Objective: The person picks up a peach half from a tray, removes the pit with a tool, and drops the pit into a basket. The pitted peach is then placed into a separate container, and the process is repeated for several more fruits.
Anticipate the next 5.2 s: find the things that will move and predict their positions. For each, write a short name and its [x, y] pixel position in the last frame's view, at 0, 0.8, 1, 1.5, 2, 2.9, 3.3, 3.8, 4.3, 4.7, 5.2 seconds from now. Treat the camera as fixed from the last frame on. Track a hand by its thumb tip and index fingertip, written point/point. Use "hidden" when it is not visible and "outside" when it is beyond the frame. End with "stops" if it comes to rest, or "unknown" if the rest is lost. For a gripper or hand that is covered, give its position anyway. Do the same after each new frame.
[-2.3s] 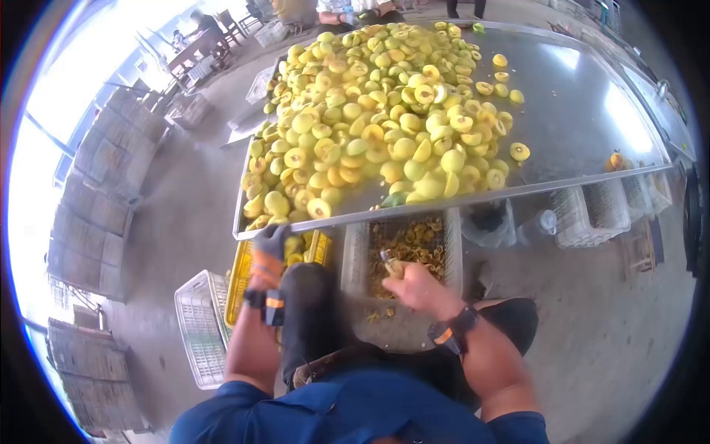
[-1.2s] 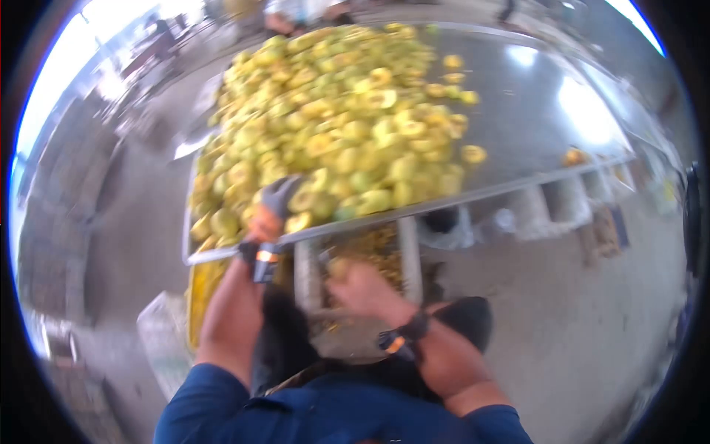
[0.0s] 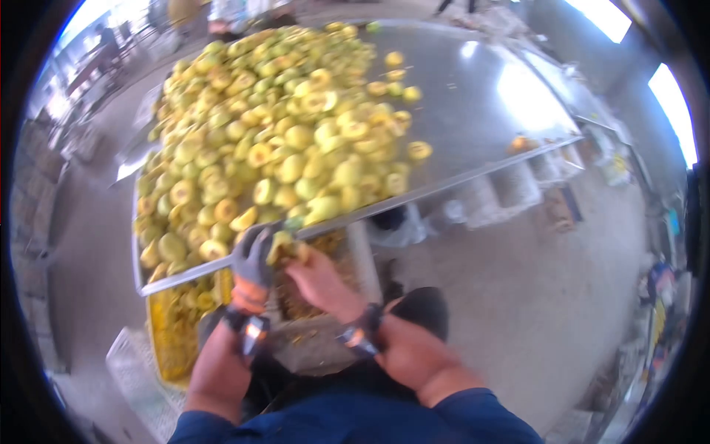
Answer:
wooden-handled pitting tool: [297, 251] [302, 251] [299, 247] [295, 254] [288, 268] [301, 288] [291, 279] [297, 254] [304, 264] [304, 272] [295, 271]
yellow-green peach half: hidden hidden hidden hidden hidden hidden [265, 191] [271, 212] [289, 248] [292, 254] [286, 252]
left hand: [273, 246]/[271, 227] [269, 235]/[275, 218] [274, 235]/[278, 217] [278, 241]/[281, 226] [279, 246]/[279, 227] [178, 278]/[176, 271] [264, 193]/[266, 166] [266, 207]/[267, 197] [290, 262]/[278, 238] [290, 267]/[282, 238] [276, 259]/[274, 237]
right hand: [284, 262]/[278, 261] [292, 268]/[291, 268] [293, 266]/[292, 269] [289, 269]/[290, 272] [280, 287]/[286, 293] [298, 308]/[304, 312] [289, 300]/[291, 296] [293, 272]/[291, 266] [304, 282]/[306, 274] [300, 291]/[295, 287] [289, 290]/[289, 288]

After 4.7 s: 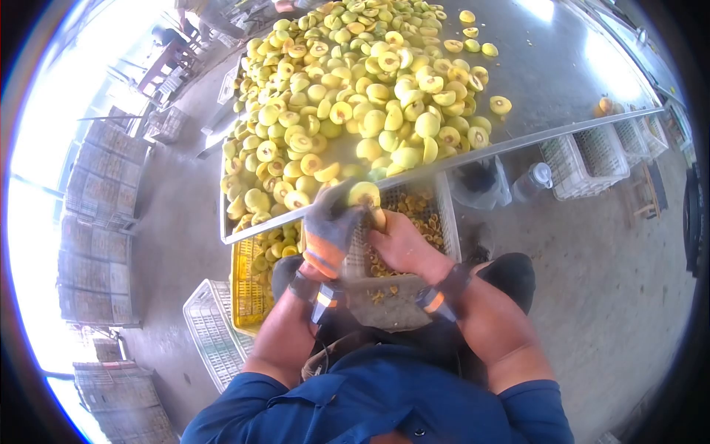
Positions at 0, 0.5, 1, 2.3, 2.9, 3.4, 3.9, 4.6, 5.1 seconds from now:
wooden-handled pitting tool: [376, 215] [369, 216] [362, 239] [360, 225] [370, 203] [365, 220] [359, 232] [362, 243] [387, 220]
yellow-green peach half: [364, 196] [360, 196] [366, 217] hidden hidden hidden hidden hidden hidden
yellow-green peach half: hidden hidden hidden [307, 148] [359, 186] [360, 200] [362, 213] [336, 213] [261, 239]
left hand: [361, 209]/[355, 181] [350, 202]/[349, 181] [372, 208]/[374, 196] [307, 148]/[302, 142] [355, 196]/[348, 178] [350, 193]/[350, 175] [364, 201]/[367, 196] [338, 201]/[342, 195] [258, 241]/[256, 219]
right hand: [369, 233]/[366, 230] [362, 233]/[363, 234] [355, 259]/[368, 268] [353, 239]/[358, 250] [359, 223]/[360, 233] [354, 232]/[353, 235] [350, 253]/[364, 258] [358, 267]/[377, 271] [388, 240]/[397, 246]

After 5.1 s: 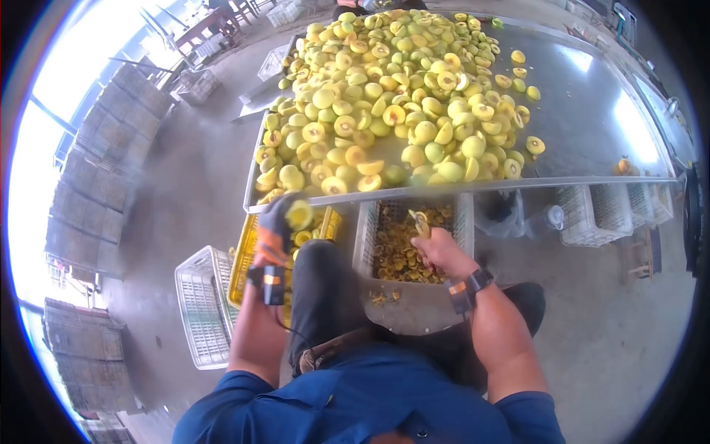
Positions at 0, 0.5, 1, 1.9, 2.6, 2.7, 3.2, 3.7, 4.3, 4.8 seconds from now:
wooden-handled pitting tool: [420, 224] [408, 229] [418, 223] [415, 221] [411, 205] [423, 195] [439, 180] [424, 198] [417, 196] [407, 211]
yellow peach half: [371, 168] [371, 168] [371, 168] [375, 167] [379, 163] [384, 166] [418, 184] [411, 181] [418, 183] [416, 198]
left hand: [293, 215]/[298, 193] [390, 219]/[393, 201] [407, 215]/[412, 201] [379, 171]/[369, 152] [387, 173]/[376, 144] [398, 188]/[395, 153] [417, 195]/[414, 160] [412, 183]/[411, 155] [406, 182]/[409, 162] [406, 178]/[410, 175]
right hand: [418, 242]/[424, 251] [398, 248]/[402, 254] [409, 237]/[407, 242] [404, 236]/[410, 241] [400, 220]/[406, 226] [411, 201]/[409, 209] [425, 187]/[420, 185] [416, 208]/[418, 203] [409, 214]/[406, 215] [398, 226]/[403, 230]

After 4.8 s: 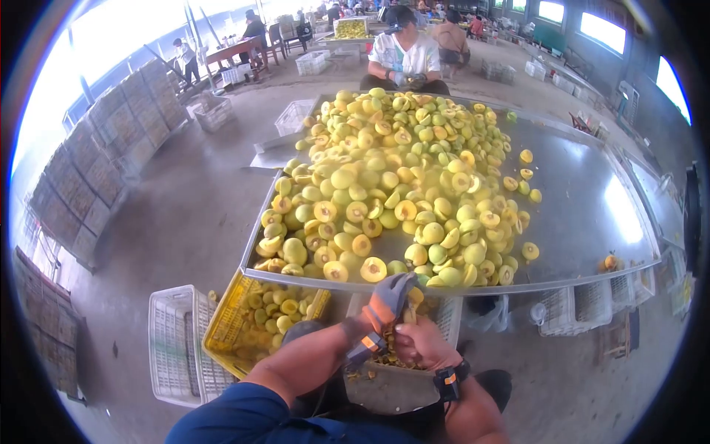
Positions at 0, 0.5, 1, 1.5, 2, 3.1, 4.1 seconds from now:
wooden-handled pitting tool: [409, 315] [415, 318] [402, 329] [402, 323] [416, 311] [407, 324] [396, 330]
yellow peach half: [414, 296] [400, 281] hidden hidden hidden hidden hidden
yellow peach half: [374, 270] [374, 270] [374, 270] [381, 271] [399, 286] [402, 303] [312, 295]
left hand: [413, 282]/[415, 278] [397, 267]/[400, 264] [279, 275]/[272, 269] [389, 278]/[379, 257] [400, 297]/[399, 273] [393, 296]/[396, 281] [300, 282]/[307, 273]
right hand: [399, 328]/[403, 332] [409, 332]/[414, 339] [395, 344]/[403, 343] [395, 336]/[403, 333] [408, 324]/[413, 316] [398, 333]/[393, 335] [389, 341]/[393, 345]

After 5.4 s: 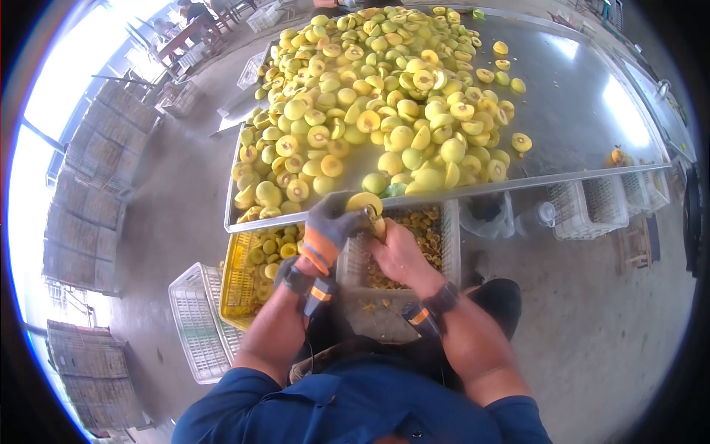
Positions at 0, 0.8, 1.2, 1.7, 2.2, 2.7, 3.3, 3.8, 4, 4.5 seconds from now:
wooden-handled pitting tool: [376, 224] [374, 237] [375, 241] [371, 258] [389, 251] [375, 252] [368, 244] [382, 225] [378, 232] [362, 236]
yellow peach half: [364, 204] [368, 216] [368, 220] [376, 236] [339, 216] [279, 233] hidden hidden hidden hidden
yellow peach half: [332, 165] [332, 165] [332, 165] [332, 165] [332, 165] [332, 165] [336, 165] [371, 214] [368, 223] [363, 220]
left hand: [362, 210]/[356, 195] [362, 217]/[357, 203] [355, 212]/[352, 197] [370, 219]/[375, 210] [318, 194]/[326, 195] [263, 214]/[268, 216] [339, 163]/[330, 159] [368, 219]/[362, 205] [365, 224]/[358, 212] [355, 214]/[353, 207]
right hand: [369, 239]/[372, 233] [364, 257]/[363, 264] [366, 256]/[363, 265] [358, 279]/[373, 285] [377, 266]/[382, 273] [368, 266]/[379, 264] [362, 256]/[372, 251] [373, 239]/[378, 233] [368, 248]/[371, 245] [354, 253]/[364, 257]

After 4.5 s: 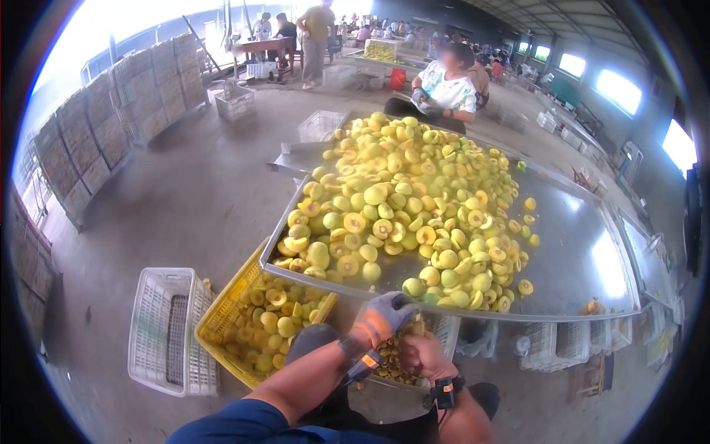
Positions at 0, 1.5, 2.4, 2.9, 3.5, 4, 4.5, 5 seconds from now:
wooden-handled pitting tool: [417, 327] [406, 349] [413, 340] [427, 328] [427, 326] [422, 327] [419, 330] [427, 326]
yellow peach half: [415, 315] [404, 300] hidden hidden hidden hidden hidden hidden
yellow-green peach half: [372, 271] [372, 271] [393, 291] [408, 304] [407, 316] [402, 319] [399, 320] [416, 320]
left hand: [415, 309]/[411, 303] [399, 290]/[409, 278] [386, 285]/[384, 270] [408, 315]/[419, 296] [409, 324]/[419, 300] [403, 329]/[414, 299] [400, 329]/[409, 301] [412, 320]/[422, 307]
right hand: [405, 339]/[412, 344] [397, 357]/[403, 365] [407, 351]/[409, 351] [419, 339]/[419, 336] [421, 336]/[420, 331] [416, 337]/[415, 331] [410, 344]/[404, 342] [420, 336]/[419, 333]

